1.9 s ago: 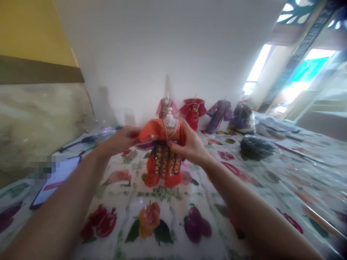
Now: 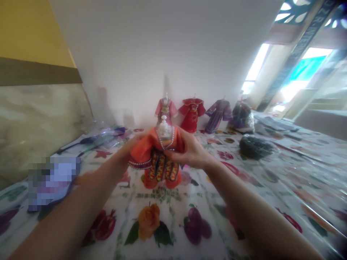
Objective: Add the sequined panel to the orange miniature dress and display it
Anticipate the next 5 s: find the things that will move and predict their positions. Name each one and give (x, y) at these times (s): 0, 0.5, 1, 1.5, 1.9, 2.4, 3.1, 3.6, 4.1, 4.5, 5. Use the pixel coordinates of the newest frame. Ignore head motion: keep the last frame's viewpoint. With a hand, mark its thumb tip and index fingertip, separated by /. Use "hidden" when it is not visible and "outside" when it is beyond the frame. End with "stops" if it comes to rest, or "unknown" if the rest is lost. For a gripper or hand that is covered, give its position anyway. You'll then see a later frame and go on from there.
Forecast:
orange miniature dress on mannequin: (160, 152) (153, 178) (159, 206) (158, 213) (159, 220) (163, 225) (164, 222) (165, 221) (172, 207) (175, 221) (173, 222)
sequined panel with purple waistband: (162, 168) (160, 175) (157, 183) (159, 188) (163, 190) (168, 195) (167, 193) (166, 186) (172, 175) (173, 179) (173, 180)
right hand: (166, 153)/(163, 138) (167, 187)/(154, 167) (176, 199)/(163, 193) (174, 201)/(168, 208) (175, 202)/(171, 211) (179, 210)/(174, 217) (178, 207)/(177, 214) (179, 205)/(177, 215) (181, 192)/(180, 198) (182, 204)/(178, 212) (181, 205)/(177, 213)

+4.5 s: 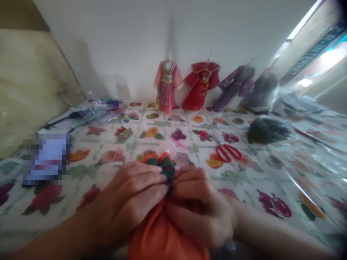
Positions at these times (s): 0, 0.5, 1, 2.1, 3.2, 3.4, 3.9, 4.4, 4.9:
orange miniature dress on mannequin: (164, 225) (161, 225) (160, 228) (157, 177) (152, 143) (155, 146) (156, 145) (159, 146) (161, 147)
sequined panel with purple waistband: (168, 173) (167, 173) (167, 175) hidden (152, 163) (157, 166) (159, 167) (161, 168) (161, 172)
left hand: (146, 201)/(167, 191) (153, 210)/(164, 186) (155, 211)/(169, 196) (152, 184)/(155, 162) (153, 151)/(151, 132) (153, 152)/(152, 134) (154, 154)/(155, 132) (154, 153)/(155, 131) (159, 156)/(159, 132)
right hand: (174, 204)/(169, 215) (174, 204)/(167, 215) (172, 203)/(169, 221) (176, 212)/(169, 155) (164, 184)/(171, 192) (166, 195)/(170, 173) (159, 177)/(169, 146) (155, 185)/(179, 140) (183, 163)/(188, 133)

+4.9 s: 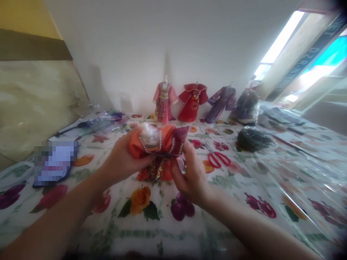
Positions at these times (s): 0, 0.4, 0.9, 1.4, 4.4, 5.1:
orange miniature dress on mannequin: (157, 148) (157, 148) (156, 152) (163, 176) (166, 213) (164, 213)
sequined panel with purple waistband: (157, 168) (159, 168) (161, 171) hidden (167, 190) (165, 192)
left hand: (155, 156)/(155, 138) (155, 159)/(154, 141) (153, 166)/(152, 148) (155, 191)/(161, 169) (147, 187)/(158, 181) (149, 191)/(163, 183)
right hand: (174, 161)/(175, 137) (174, 152)/(175, 129) (177, 155)/(177, 130) (181, 174)/(171, 158) (160, 190)/(166, 181) (163, 194)/(168, 184)

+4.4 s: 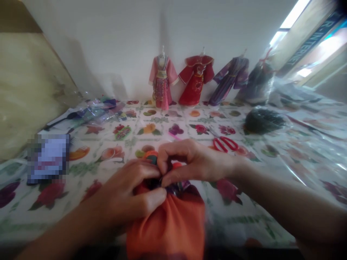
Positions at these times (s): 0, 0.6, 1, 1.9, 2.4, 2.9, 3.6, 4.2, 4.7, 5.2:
orange miniature dress on mannequin: (169, 213) (167, 215) (169, 213) (166, 213) (161, 212) (167, 216) (172, 212) (175, 210) stops
sequined panel with purple waistband: (169, 186) (168, 189) (171, 190) (167, 191) (164, 191) (165, 181) (172, 189) (175, 187) (175, 182) (172, 186)
left hand: (147, 182)/(159, 175) (148, 187)/(164, 177) (152, 189)/(162, 177) (152, 188)/(155, 175) unknown
right hand: (161, 189)/(167, 177) (165, 194)/(171, 181) (161, 194)/(167, 180) (155, 192)/(162, 177) (153, 196)/(162, 181) (155, 196)/(161, 177) (164, 184)/(167, 175) (173, 180)/(176, 176) (177, 173)/(176, 170) (175, 180)/(175, 183)

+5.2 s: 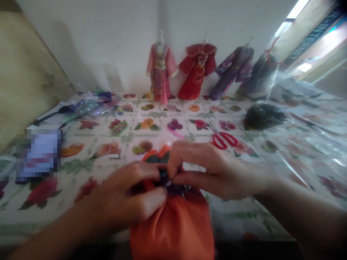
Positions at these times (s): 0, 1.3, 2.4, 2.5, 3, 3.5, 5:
sequined panel with purple waistband: (171, 186) (168, 181) (170, 181) (171, 181) (173, 178) (173, 175) (171, 186)
left hand: (150, 184)/(160, 174) (154, 185)/(164, 169) (155, 194)/(165, 194) (156, 196)/(166, 195) (155, 198)/(167, 195) (156, 196)/(167, 190) (157, 194)/(166, 190)
right hand: (175, 180)/(175, 183) (176, 178)/(172, 177) (179, 175)/(178, 178) (180, 174)/(179, 177) (182, 169)/(176, 172) (194, 170)/(183, 179) (173, 182)/(170, 188)

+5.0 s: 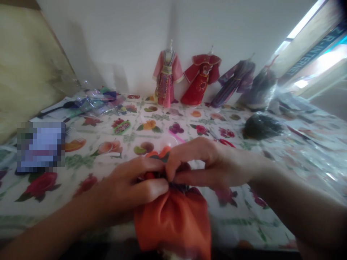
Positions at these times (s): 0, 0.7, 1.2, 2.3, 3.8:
left hand: (160, 192)/(169, 190) (158, 191)/(172, 192) (164, 195)/(171, 193) (159, 192)/(168, 192) (156, 183)/(168, 187)
right hand: (178, 182)/(174, 187) (186, 186)/(177, 184) (194, 196)/(192, 199) (183, 193)/(182, 195) (176, 186)/(178, 189)

